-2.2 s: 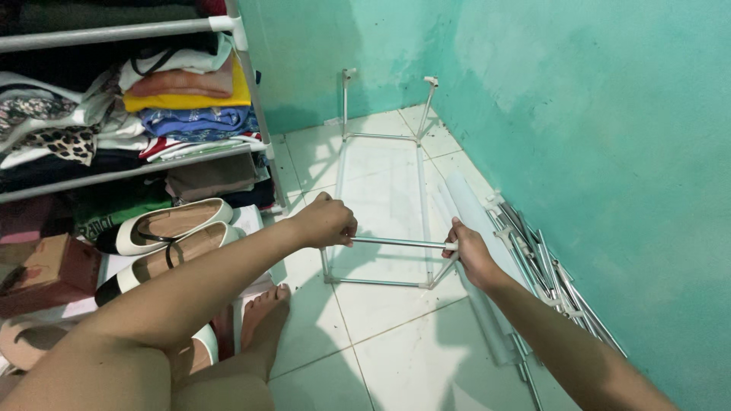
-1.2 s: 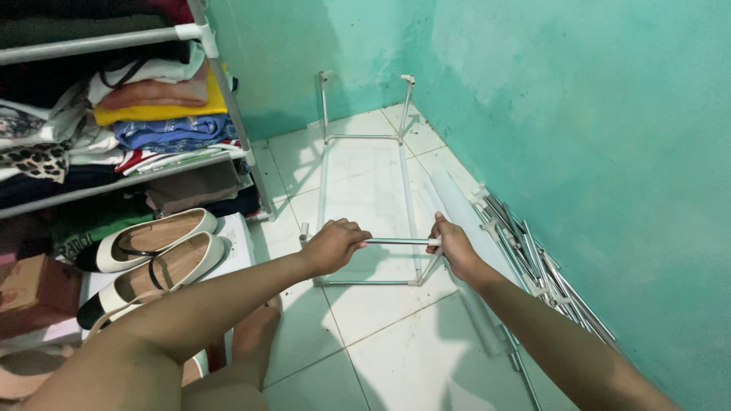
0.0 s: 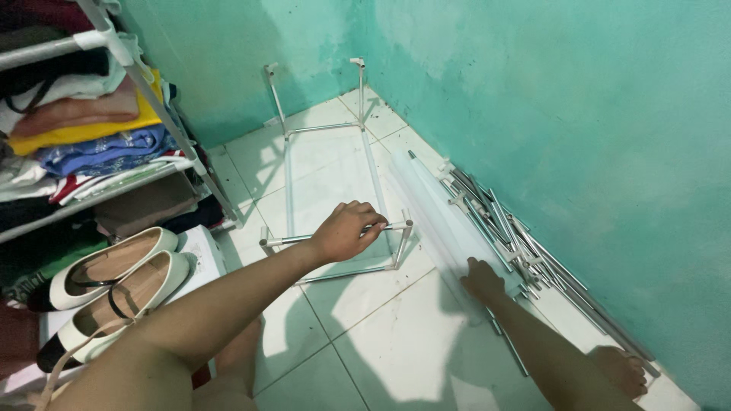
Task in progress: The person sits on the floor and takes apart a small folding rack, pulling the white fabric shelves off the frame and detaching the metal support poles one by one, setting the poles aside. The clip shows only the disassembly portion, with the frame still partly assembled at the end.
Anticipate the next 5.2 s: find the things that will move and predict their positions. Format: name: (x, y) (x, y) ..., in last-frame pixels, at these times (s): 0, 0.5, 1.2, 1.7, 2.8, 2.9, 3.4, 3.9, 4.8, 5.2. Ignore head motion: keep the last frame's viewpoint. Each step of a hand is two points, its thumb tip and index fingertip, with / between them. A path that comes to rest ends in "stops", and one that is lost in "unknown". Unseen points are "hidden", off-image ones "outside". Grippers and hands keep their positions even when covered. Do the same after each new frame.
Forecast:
white fabric shelf sheet: (441, 219) (431, 207) (427, 170) (438, 90) (359, 74) (362, 84) (332, 83) (281, 65) (274, 91) (319, 109)
long metal pole: hidden hidden hidden hidden (460, 211) (454, 216) (436, 198) (441, 185) (488, 213) (470, 218)
left hand: (379, 229)/(383, 228) (384, 226)/(392, 222) (433, 223)/(436, 209) (401, 125)/(416, 135) (342, 99)/(361, 94) (349, 96)/(363, 98) (314, 93)/(326, 94) (271, 78)/(290, 89) (256, 84)/(273, 84) (286, 89)/(303, 97)
right hand: (458, 276)/(469, 264) (462, 244)/(457, 229) (480, 221)/(472, 206) (513, 154)/(502, 125) (442, 171)/(437, 156) (436, 178)/(435, 163) (418, 207)/(431, 220) (486, 224)/(488, 223) (538, 248)/(536, 253) (485, 243)/(491, 234)

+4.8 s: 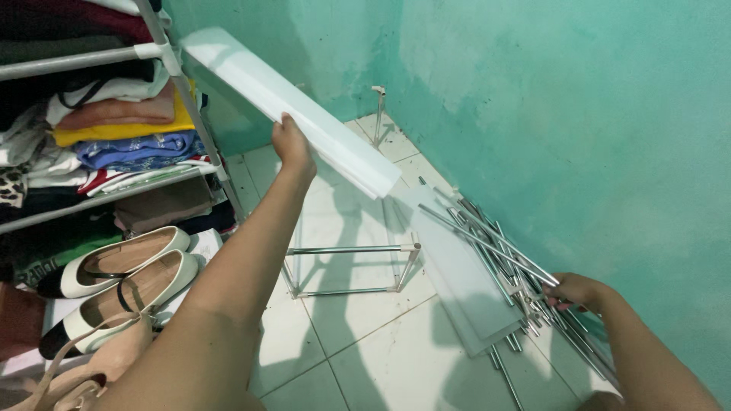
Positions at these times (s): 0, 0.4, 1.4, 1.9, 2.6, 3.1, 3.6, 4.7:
white fabric shelf sheet: (295, 112) (335, 132) (345, 178) (399, 160) (397, 180) (378, 159) (385, 150) (439, 85)
long metal pole: (489, 245) (471, 249) (474, 302) stops
long metal pole: hidden hidden (469, 204) (434, 103) (460, 125) (456, 211) (463, 213) (500, 174)
left hand: (280, 104)/(295, 105) (307, 111)/(321, 119) (330, 145)/(336, 150) (389, 132)/(398, 144) (338, 154)/(325, 125) (311, 148)/(317, 148) (312, 144)/(322, 147) (331, 96)/(338, 83)
right hand: (538, 287)/(536, 292) (485, 277)/(491, 268) (485, 244)/(493, 238) (415, 146)/(416, 151) (453, 165)/(450, 161) (433, 183)/(424, 170) (436, 183)/(432, 176) (484, 127)/(481, 124)

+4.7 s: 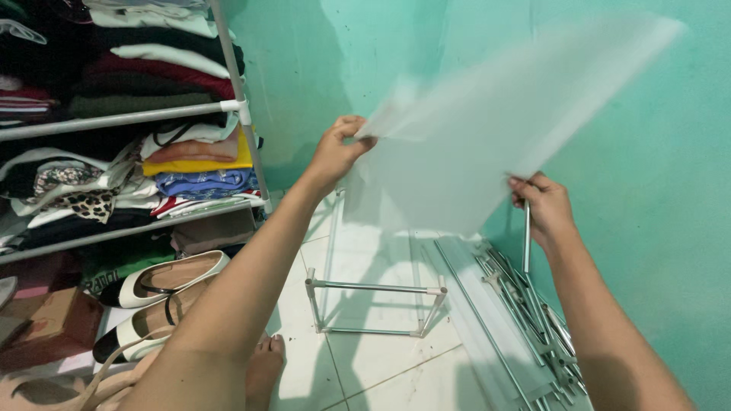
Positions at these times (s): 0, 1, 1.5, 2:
white fabric shelf sheet: (468, 143) (454, 239) (439, 134) (398, 217)
long metal pole: (527, 228) (536, 136) (526, 212) (467, 254)
left hand: (369, 147)/(376, 136) (367, 193)/(378, 186) (360, 116)/(367, 134) (361, 160)/(364, 171)
right hand: (511, 182)/(508, 179) (529, 209)/(518, 201) (511, 192)/(506, 189) (451, 222)/(450, 227)

